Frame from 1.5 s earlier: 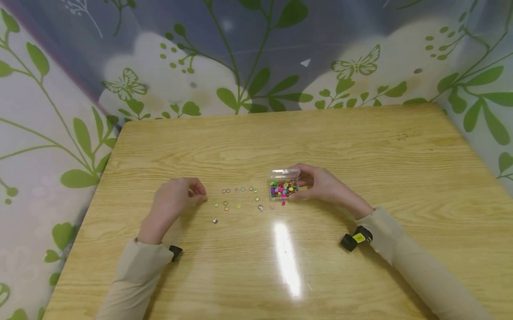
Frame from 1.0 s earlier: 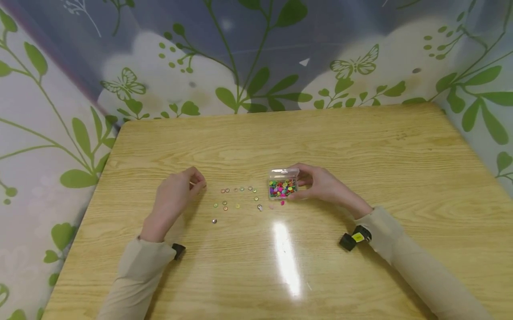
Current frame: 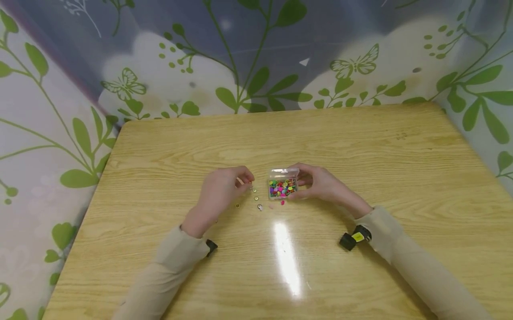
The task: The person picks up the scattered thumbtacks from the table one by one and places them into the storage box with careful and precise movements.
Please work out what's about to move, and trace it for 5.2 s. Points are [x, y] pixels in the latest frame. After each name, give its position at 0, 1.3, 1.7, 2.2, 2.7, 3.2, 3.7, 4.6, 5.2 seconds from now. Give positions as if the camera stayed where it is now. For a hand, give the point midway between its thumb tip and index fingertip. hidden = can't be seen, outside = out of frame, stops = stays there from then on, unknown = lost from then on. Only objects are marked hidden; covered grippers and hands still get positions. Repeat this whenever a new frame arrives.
pink thumbtack: [223, 190] [223, 190] [223, 190] [223, 190] [224, 189] [220, 183] [243, 183] [282, 186] hidden
left hand: [252, 183] [277, 183] [265, 174] [237, 174] [225, 189] [222, 181] [244, 183] [280, 187] [278, 183]

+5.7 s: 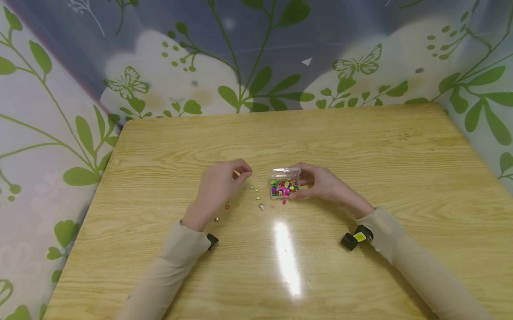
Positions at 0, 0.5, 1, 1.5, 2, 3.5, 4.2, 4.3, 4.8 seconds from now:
silvery thumbtack: [229, 189] [229, 189] [228, 187] [229, 179] [251, 182] hidden hidden hidden hidden
left hand: [252, 174] [231, 182] [228, 184] [229, 180] [250, 183] [271, 180] [231, 183] [225, 187] [220, 201]

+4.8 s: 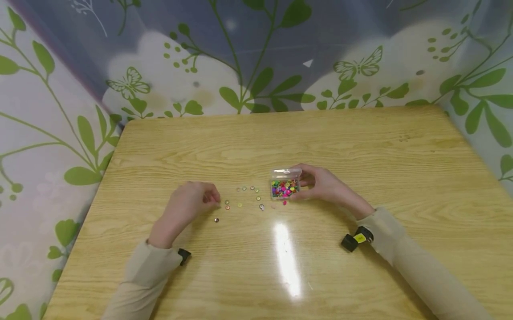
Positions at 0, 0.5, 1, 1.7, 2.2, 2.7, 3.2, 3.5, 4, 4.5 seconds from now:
yellow thumbtack: [218, 204] [217, 195] [241, 189] [280, 188] hidden hidden hidden hidden hidden hidden
dark metallic thumbtack: [216, 220] [216, 220] [216, 220] [216, 220] [216, 220] [216, 220] [216, 220] [216, 220] [218, 218] [219, 202]
left hand: [221, 202] [219, 193] [242, 189] [279, 188] [280, 181] [261, 180] [228, 197] [220, 207] [221, 215] [221, 201]

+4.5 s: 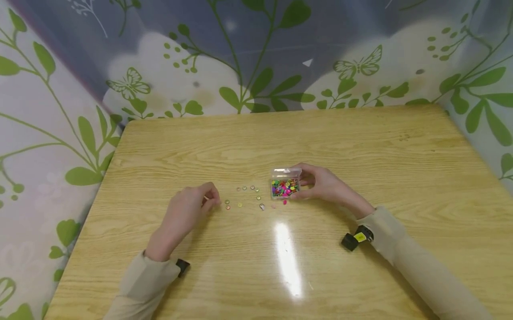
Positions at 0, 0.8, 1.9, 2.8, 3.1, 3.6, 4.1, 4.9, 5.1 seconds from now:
dark metallic thumbtack: [219, 202] [249, 192] hidden hidden hidden hidden hidden hidden hidden
green thumbtack: [227, 202] [227, 202] [227, 202] [227, 202] [227, 202] [229, 201] [230, 188] [259, 190] [269, 188]
left hand: [221, 200] [250, 193] [278, 179] [255, 179] [237, 190] [229, 199] [231, 188] [259, 189] [270, 188]

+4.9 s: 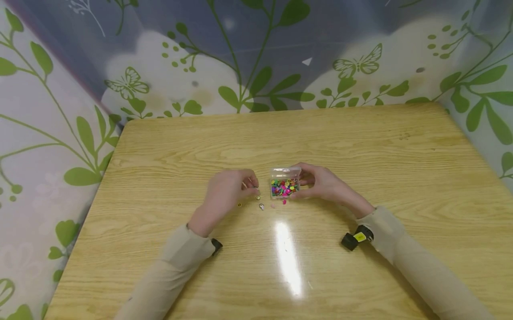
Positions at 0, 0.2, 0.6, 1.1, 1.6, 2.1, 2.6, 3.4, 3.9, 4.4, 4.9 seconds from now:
green thumbtack: [258, 189] [268, 187] [281, 184] [284, 184] hidden hidden hidden hidden hidden hidden hidden
orange-red thumbtack: [227, 207] [227, 207] [227, 207] [227, 207] [227, 207] [227, 207] [229, 207] [234, 188] [259, 186] [275, 183] hidden
left hand: [258, 189] [269, 188] [281, 183] [284, 181] [274, 181] [241, 187] [230, 205] [235, 189] [259, 186] [275, 183] [276, 181]

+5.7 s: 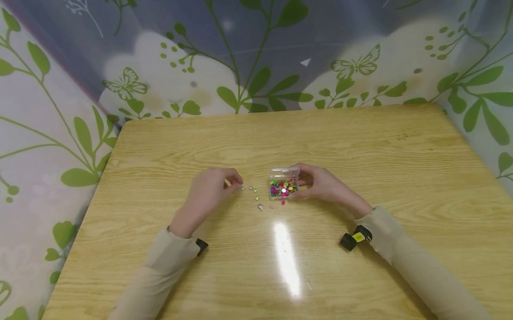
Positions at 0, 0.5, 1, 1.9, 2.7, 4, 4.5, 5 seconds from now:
yellow thumbtack: [238, 205] [239, 205] [238, 192] [279, 189] hidden hidden hidden hidden
pale pink thumbtack: hidden hidden hidden hidden hidden [236, 188] [239, 183] [259, 182]
left hand: [243, 185] [241, 203] [238, 192] [278, 189] [284, 181] [237, 187] [239, 183] [258, 183]

